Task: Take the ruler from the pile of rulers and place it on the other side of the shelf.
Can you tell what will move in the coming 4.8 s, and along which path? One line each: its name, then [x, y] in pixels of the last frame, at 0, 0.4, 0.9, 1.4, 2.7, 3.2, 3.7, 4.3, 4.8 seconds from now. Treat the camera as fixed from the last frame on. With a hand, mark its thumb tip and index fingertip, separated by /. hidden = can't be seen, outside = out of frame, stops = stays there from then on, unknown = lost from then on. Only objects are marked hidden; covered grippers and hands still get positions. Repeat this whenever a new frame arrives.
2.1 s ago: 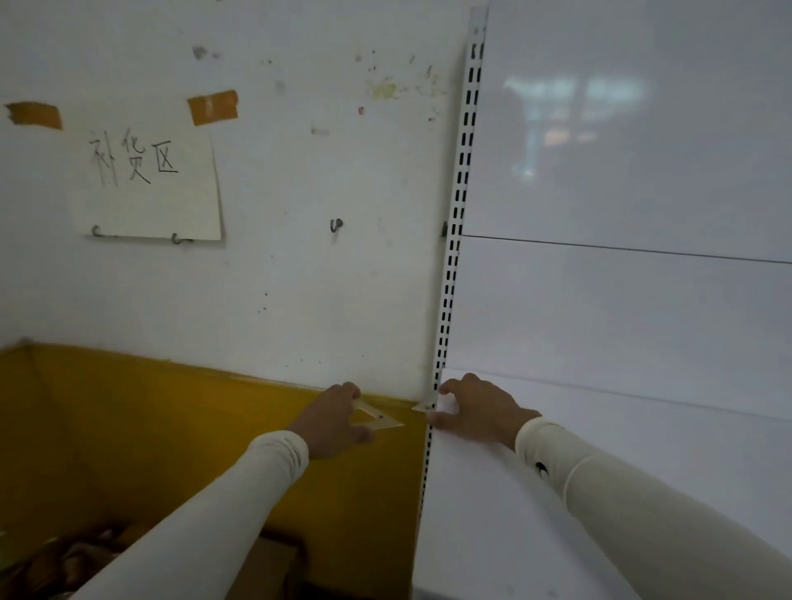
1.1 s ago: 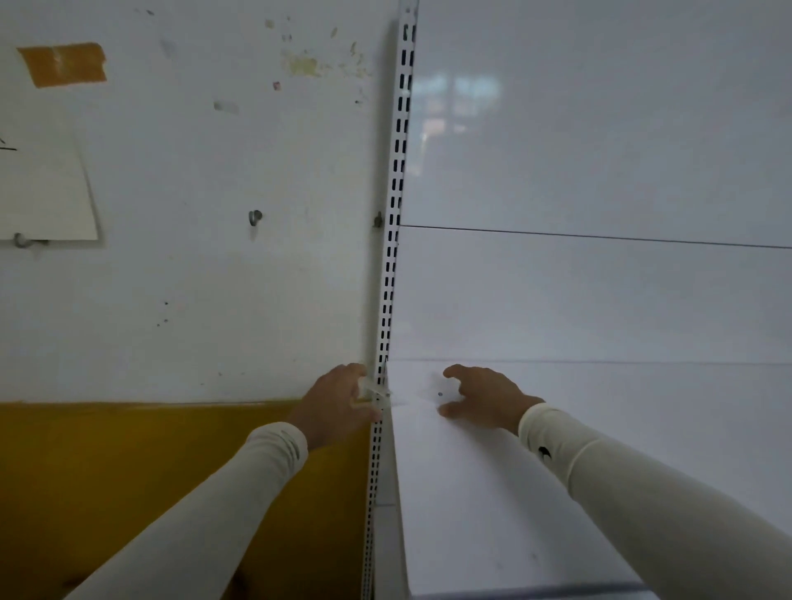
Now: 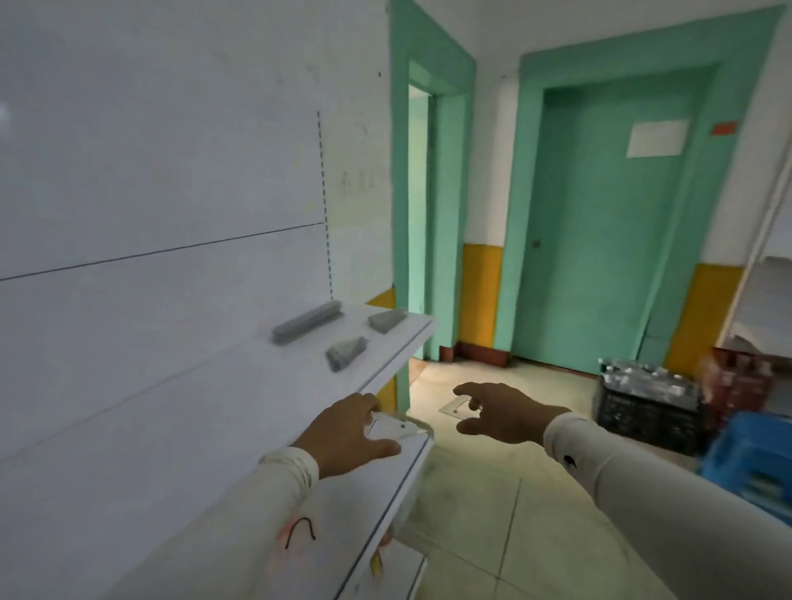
clear 45-degree triangle ruler: [395, 428] [498, 370] [488, 309] [433, 297] [394, 341] [371, 332] [363, 338] [358, 343] hidden
clear 30-60 triangle ruler: [458, 408] [549, 360] [518, 295] [430, 277] [385, 316] hidden hidden hidden hidden
left hand: [403, 444]/[385, 406] [505, 378]/[494, 355] [495, 311]/[484, 296] [443, 299]/[422, 288] [406, 340]/[375, 332] [386, 332]/[352, 327] [377, 338]/[344, 330] [373, 347]/[337, 335] [364, 337]/[326, 332]
right hand: [456, 426]/[454, 389] [544, 371]/[546, 348] [516, 302]/[517, 291] [435, 282]/[423, 271] [393, 324]/[368, 312] [406, 350]/[384, 347] [411, 348]/[384, 343] [407, 351]/[384, 343] [379, 336]/[356, 321]

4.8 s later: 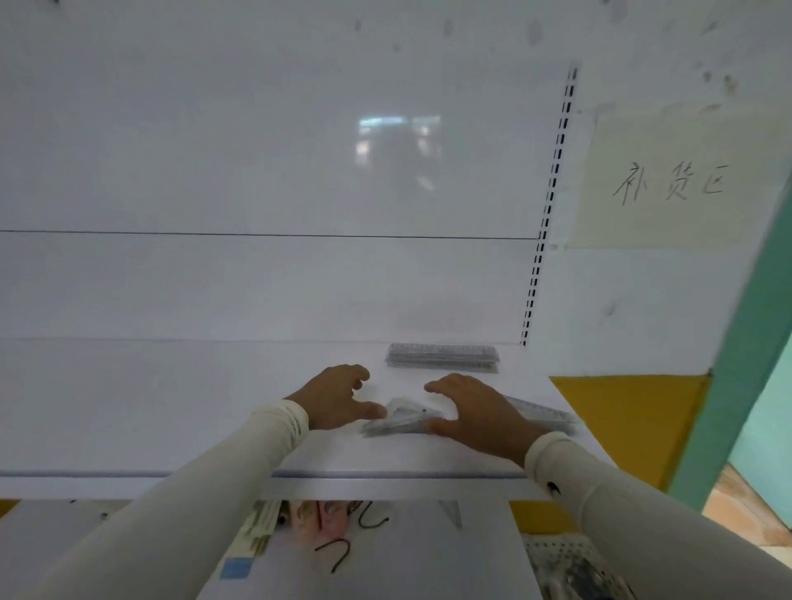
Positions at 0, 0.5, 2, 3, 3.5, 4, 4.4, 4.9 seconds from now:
left hand: [388, 409]/[370, 373] [380, 429]/[371, 415] [381, 432]/[368, 414] [504, 437]/[481, 396] [508, 435]/[490, 406] [505, 433]/[485, 396] stops
right hand: [421, 421]/[424, 381] [403, 433]/[424, 419] [410, 432]/[427, 413] [536, 431]/[539, 404] [537, 434]/[547, 422] [540, 432]/[548, 418] stops

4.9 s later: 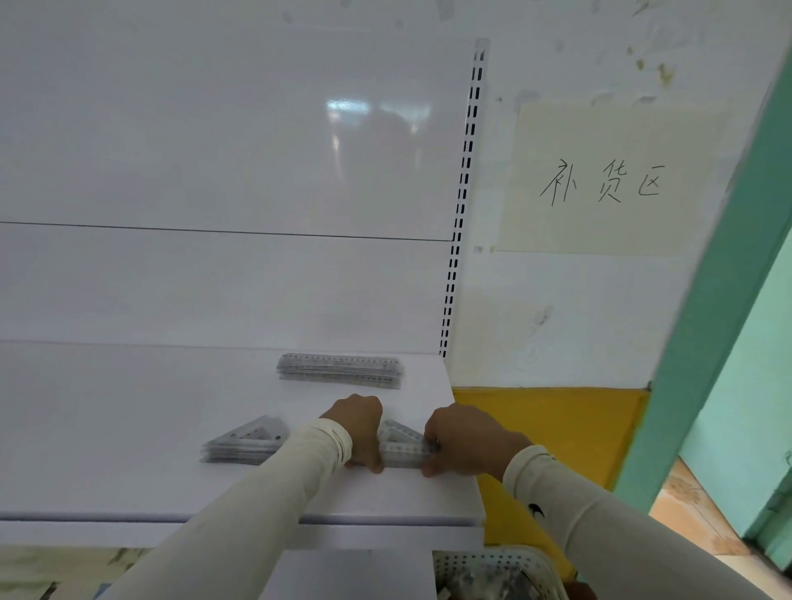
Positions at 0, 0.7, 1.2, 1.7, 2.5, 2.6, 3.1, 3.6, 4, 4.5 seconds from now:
stack of straight rulers: [339, 369] [354, 370] [358, 375] stops
left hand: [380, 468]/[370, 424] [316, 377]/[309, 348] [312, 386]/[320, 358] [307, 387]/[310, 367] [308, 386]/[309, 369] [308, 386]/[308, 369] [312, 386]/[310, 367] [310, 387]/[307, 368] [311, 386]/[311, 366] [314, 387]/[312, 364]
right hand: [419, 463]/[433, 441] [385, 392]/[394, 359] [366, 395]/[376, 351] [373, 388]/[379, 369] [377, 384]/[381, 365] [377, 384]/[382, 366] [379, 390]/[383, 370] [377, 388]/[385, 370] [376, 389]/[385, 372] [374, 392]/[380, 365]

